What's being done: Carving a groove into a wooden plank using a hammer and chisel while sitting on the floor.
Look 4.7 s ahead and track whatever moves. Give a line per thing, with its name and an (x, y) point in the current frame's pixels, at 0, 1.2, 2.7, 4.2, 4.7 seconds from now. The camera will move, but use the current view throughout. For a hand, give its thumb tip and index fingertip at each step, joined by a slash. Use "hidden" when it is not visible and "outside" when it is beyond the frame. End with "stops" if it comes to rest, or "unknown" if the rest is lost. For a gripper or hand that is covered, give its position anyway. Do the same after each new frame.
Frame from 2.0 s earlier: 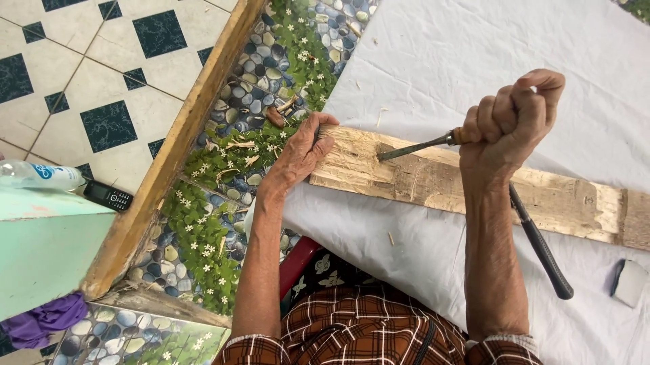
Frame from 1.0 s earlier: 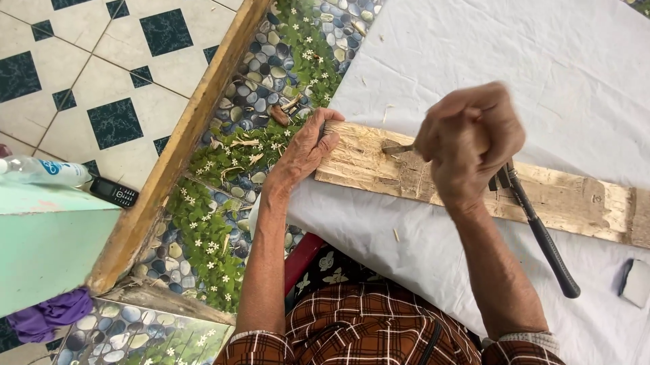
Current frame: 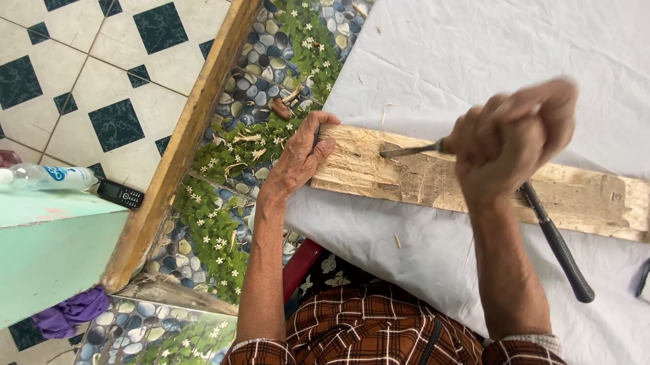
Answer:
wood chisel with wooden handle: (441, 146) (458, 105) (454, 153) (463, 119) (464, 120)
right hand: (511, 98)/(513, 109) (516, 38)/(521, 44) (521, 113)/(528, 121) (535, 67)/(541, 77) (349, 135)/(345, 148)

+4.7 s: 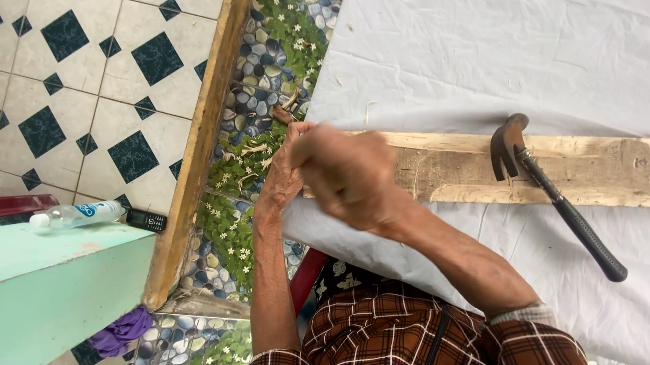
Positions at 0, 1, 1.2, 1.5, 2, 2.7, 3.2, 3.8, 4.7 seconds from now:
wood chisel with wooden handle: (440, 117) (449, 115) (462, 130) (423, 152) (434, 150) (444, 145) (434, 145) (435, 148) (397, 150)
left hand: (321, 157)/(315, 130) (318, 146)/(315, 126) (318, 146)/(316, 129) (319, 146)/(317, 127) (318, 146)/(316, 126) (318, 144)/(317, 127) (315, 157)/(316, 140) (304, 165)/(310, 157) (317, 150)/(319, 134)
right hand: (315, 153)/(309, 168) (518, 56)/(525, 71) (549, 60)/(555, 79) (473, 82)/(476, 91) (500, 99)/(506, 106) (521, 82)/(530, 95) (504, 85)/(516, 83) (505, 93)/(518, 88) (384, 117)/(367, 119)

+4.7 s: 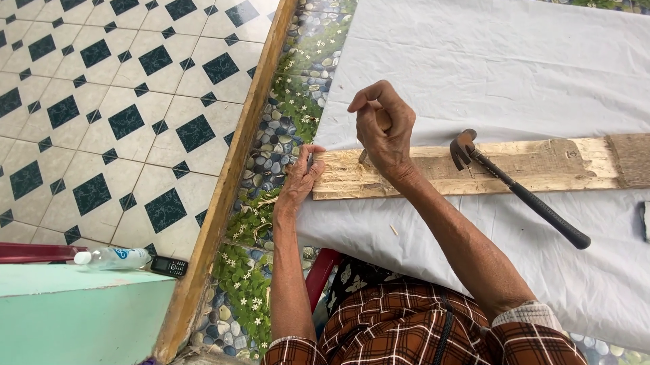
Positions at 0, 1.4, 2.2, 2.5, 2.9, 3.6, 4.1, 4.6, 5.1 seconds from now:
wood chisel with wooden handle: (378, 127) (367, 133) (371, 130) (371, 132) (372, 132) (368, 136) (352, 128) (355, 110) (397, 130)
right hand: (367, 106)/(355, 105) (358, 106)/(352, 101) (362, 105)/(359, 101) (364, 105)/(362, 100) (364, 107)/(361, 101) (382, 99)/(375, 96) (336, 115)/(322, 114) (332, 107)/(327, 104) (426, 79)/(430, 80)

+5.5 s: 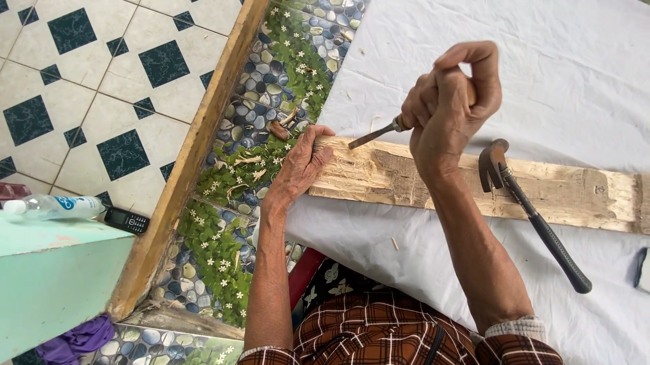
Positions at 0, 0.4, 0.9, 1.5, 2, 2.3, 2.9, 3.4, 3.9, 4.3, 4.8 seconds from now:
wood chisel with wooden handle: (399, 124) (416, 138) (427, 121) (430, 107) (438, 176) (479, 234) (523, 297) (525, 298) (527, 297) (525, 294) (555, 235)
left hand: (332, 151)/(331, 136) (332, 149)/(331, 134) (333, 148)/(333, 131) (330, 150)/(329, 132) (329, 148)/(330, 133) (342, 149)/(340, 147) (367, 159)/(368, 161) (371, 161)/(367, 158) (349, 144)/(350, 142) (333, 141)/(343, 133) (327, 139)/(337, 133)
right hand: (448, 66)/(454, 64) (453, 83)/(452, 86) (463, 68)/(467, 65) (475, 43)/(482, 40) (490, 132)/(497, 142) (476, 241)/(471, 235) (462, 253)/(463, 246) (466, 254)/(467, 247) (466, 255)/(467, 245) (464, 252)/(465, 240) outside

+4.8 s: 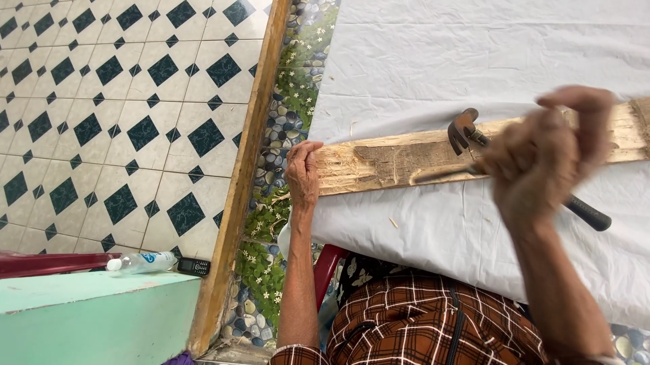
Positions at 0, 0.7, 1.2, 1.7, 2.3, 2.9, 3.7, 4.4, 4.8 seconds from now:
wood chisel with wooden handle: (477, 167) (416, 167) (422, 185) (417, 184) (415, 189) (401, 177) (408, 135) stops
right hand: (541, 115)/(544, 110) (437, 159)/(453, 137) (435, 200)/(437, 180) (444, 178)/(435, 177) (443, 179)/(431, 180) (415, 177)/(409, 174) (422, 117)/(418, 120) (423, 110)/(418, 113) (428, 118)/(425, 122)

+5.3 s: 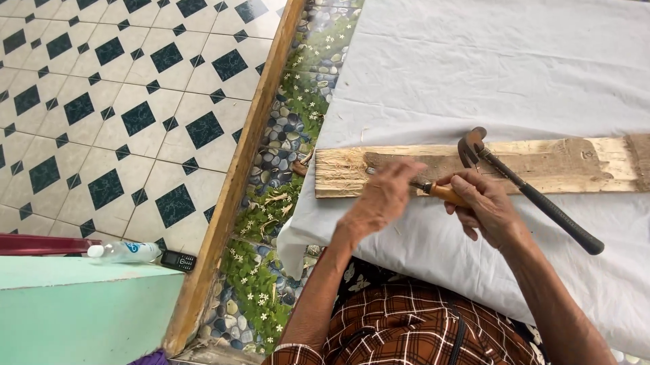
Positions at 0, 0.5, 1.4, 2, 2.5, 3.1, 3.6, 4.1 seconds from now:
wood chisel with wooden handle: (427, 188) (428, 197) (426, 199) (425, 196) (434, 204) (341, 130) stops
claw hammer with black grip: (523, 186) (523, 186) (530, 182) (530, 209) (531, 270) (527, 279) (528, 283) (531, 284)
left hand: (405, 177)/(423, 166) (436, 203)/(454, 179) (445, 218)/(460, 204) (445, 214)/(457, 200) (458, 219)/(468, 202) (335, 115)/(345, 107) (314, 109)/(332, 107) (313, 106)/(333, 105)
right hand: (459, 176)/(444, 180) (468, 189)/(459, 177) (518, 188)/(527, 173) (525, 221)/(525, 206) (533, 286)/(536, 276) (527, 296)/(531, 283) (529, 301)/(535, 287) (532, 303)/(538, 289)

